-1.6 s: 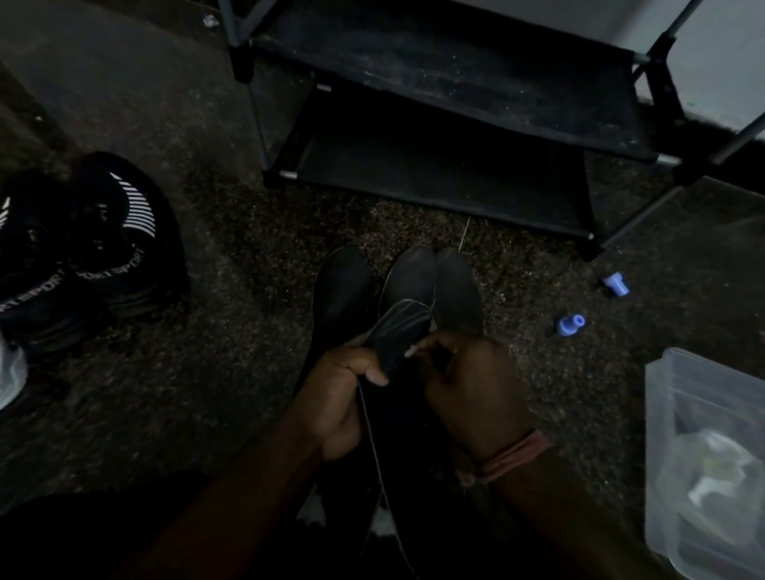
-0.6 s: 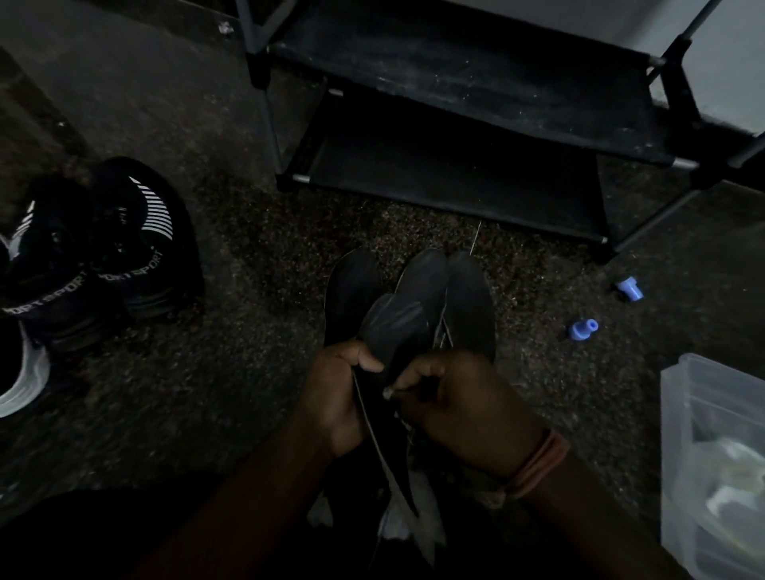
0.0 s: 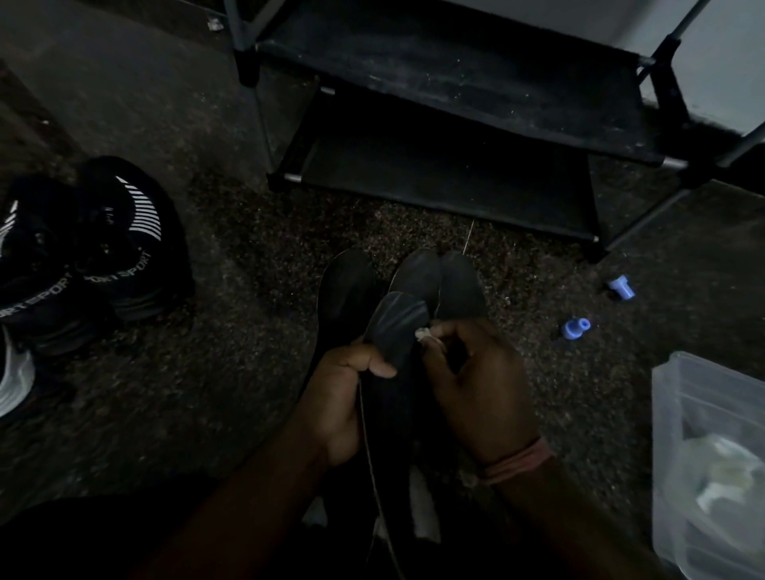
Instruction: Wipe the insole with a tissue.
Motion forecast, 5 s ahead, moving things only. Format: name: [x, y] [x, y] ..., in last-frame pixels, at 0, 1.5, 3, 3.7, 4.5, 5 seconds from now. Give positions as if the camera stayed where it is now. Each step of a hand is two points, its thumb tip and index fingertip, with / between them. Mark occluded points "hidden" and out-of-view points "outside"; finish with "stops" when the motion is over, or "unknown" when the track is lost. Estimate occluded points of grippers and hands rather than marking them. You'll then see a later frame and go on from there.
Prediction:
black insole: [393, 425] [383, 468] [379, 461] [385, 441] [410, 434] [390, 422]
crumpled tissue: [423, 336] [424, 345] [405, 359] [437, 339] [425, 346] [385, 377]
left hand: [394, 372]/[427, 340] [389, 334]/[443, 372] [381, 325]/[425, 342] [423, 368]/[444, 354] [391, 335]/[417, 336] [370, 322]/[402, 320]
right hand: [429, 342]/[431, 339] [433, 349]/[425, 347] [419, 368]/[404, 359] [439, 345]/[436, 329] [432, 354]/[424, 357] [396, 375]/[389, 383]

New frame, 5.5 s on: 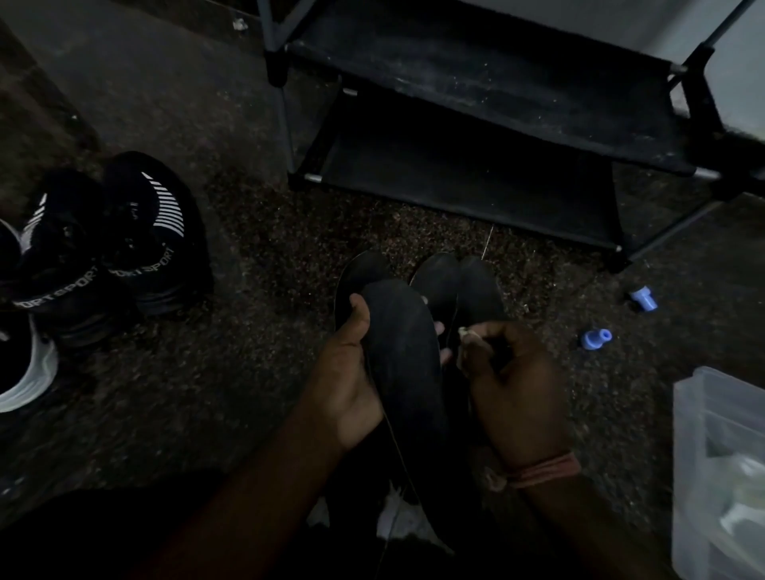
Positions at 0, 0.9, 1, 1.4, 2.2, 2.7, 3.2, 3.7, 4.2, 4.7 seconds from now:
black insole: [416, 407] [400, 426] [406, 427] [411, 432] [421, 417] [419, 416] [413, 407] [412, 383] [436, 397] [434, 403]
crumpled tissue: [470, 342] [453, 342] [450, 338] [446, 349] [455, 347] [441, 352] [468, 338] [454, 336] [466, 336] [456, 345]
left hand: [362, 298]/[417, 308] [367, 300]/[439, 326] [388, 312]/[441, 330] [423, 344]/[454, 355] [401, 330]/[442, 342] [396, 325]/[441, 338] [399, 319]/[443, 329] [393, 311]/[440, 318] [430, 401]/[459, 366] [419, 402]/[466, 362]
right hand: [473, 337]/[468, 334] [454, 344]/[452, 318] [451, 341]/[448, 320] [448, 353]/[442, 338] [458, 346]/[461, 353] [440, 357]/[443, 361] [473, 335]/[481, 333] [458, 333]/[463, 321] [468, 341]/[466, 325] [458, 352]/[455, 349]

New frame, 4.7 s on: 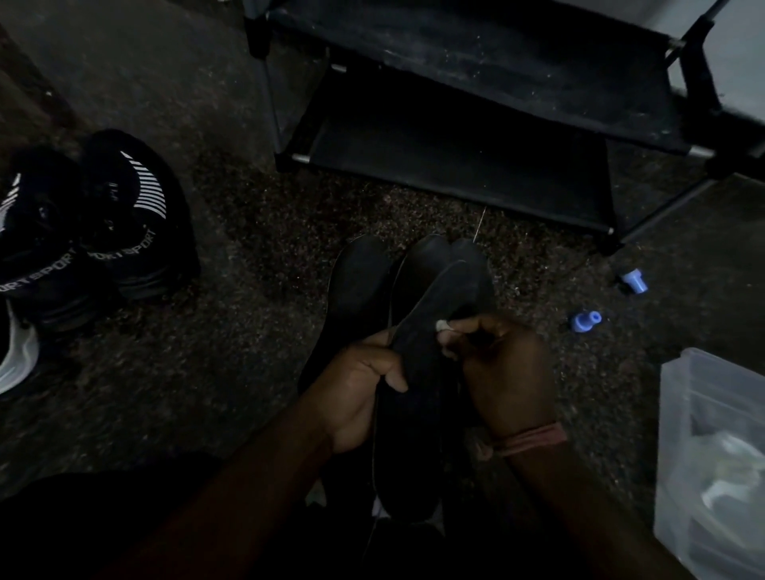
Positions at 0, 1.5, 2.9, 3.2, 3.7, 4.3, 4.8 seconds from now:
black insole: [421, 385] [399, 357] [402, 336] [308, 296] [284, 300] [286, 310] [286, 310]
crumpled tissue: [443, 328] [458, 314] [454, 327] [433, 343] [426, 355] [437, 337] [620, 398]
left hand: [406, 385]/[453, 344] [370, 304]/[419, 295] [387, 316]/[420, 319] [295, 271]/[306, 273] [274, 293]/[265, 290] [416, 339]/[421, 337] [613, 406]/[621, 413]
right hand: [446, 334]/[443, 332] [466, 304]/[465, 302] [466, 333]/[461, 329] [431, 343]/[430, 338] [421, 354]/[422, 354] [454, 356]/[437, 351] [629, 425]/[632, 444]

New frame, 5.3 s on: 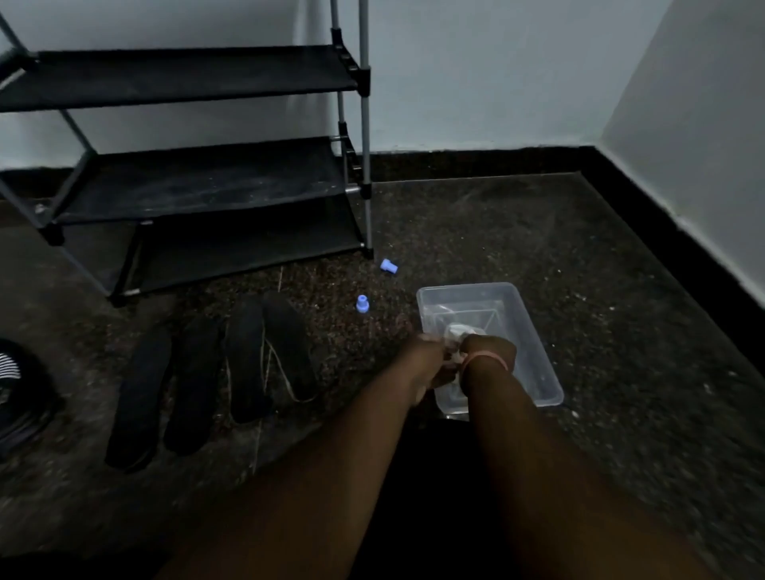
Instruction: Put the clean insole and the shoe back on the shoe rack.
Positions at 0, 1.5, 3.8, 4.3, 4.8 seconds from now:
black insole: [141, 397] [141, 397] hidden [122, 326] [109, 193]
black insole: [196, 383] [196, 383] hidden [153, 317] [174, 189]
black insole with pale edge: [246, 359] [241, 348] [241, 180] stops
black insole with pale edge: [290, 347] [287, 334] [296, 171] stops
left hand: [448, 346]/[461, 345] [246, 398]/[215, 384] unknown
right hand: [463, 338]/[473, 345] [294, 377]/[312, 359] unknown

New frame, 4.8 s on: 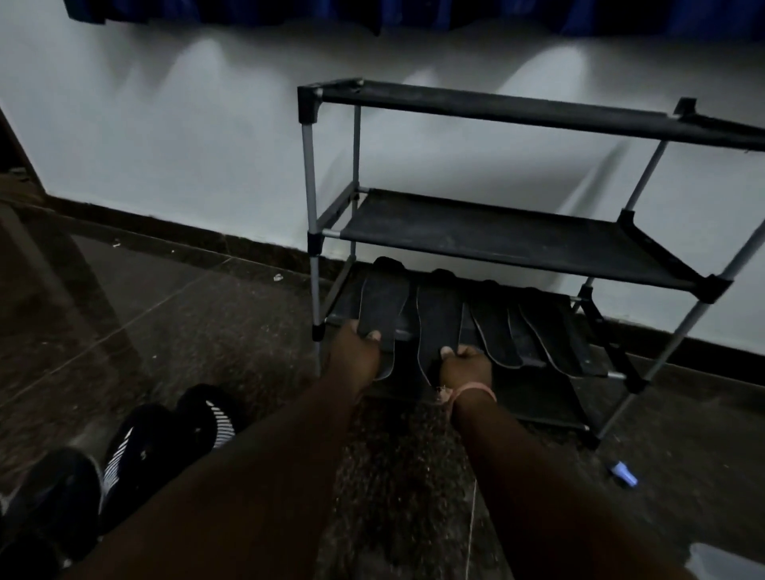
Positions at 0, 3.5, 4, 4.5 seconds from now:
black striped sport shoe: [210, 416] hidden [654, 207] [640, 221]
black striped sport shoe: [137, 454] [544, 226] [575, 219] [601, 212]
left hand: [375, 333]/[369, 329] [554, 236]/[545, 232] unknown

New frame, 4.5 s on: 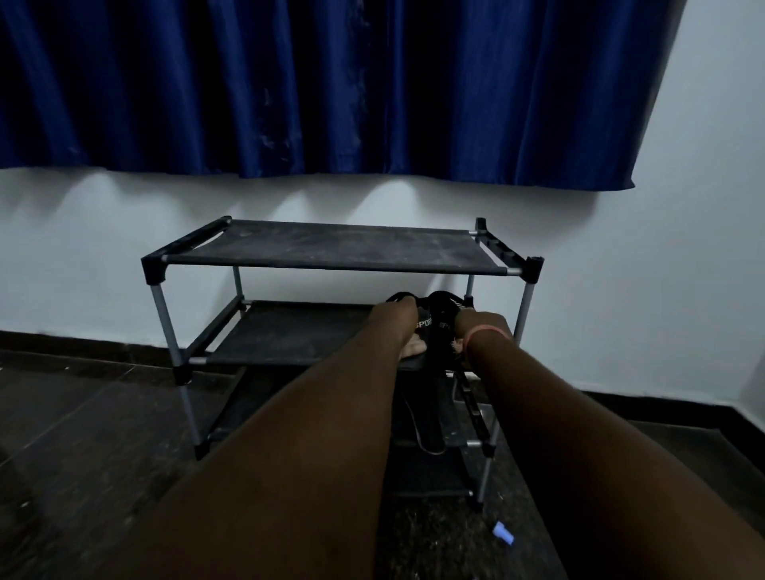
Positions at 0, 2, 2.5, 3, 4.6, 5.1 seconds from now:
black striped sport shoe: [414, 321] hidden hidden [405, 334] stops
black sneaker with white sole: hidden hidden hidden outside [314, 329] [313, 336]

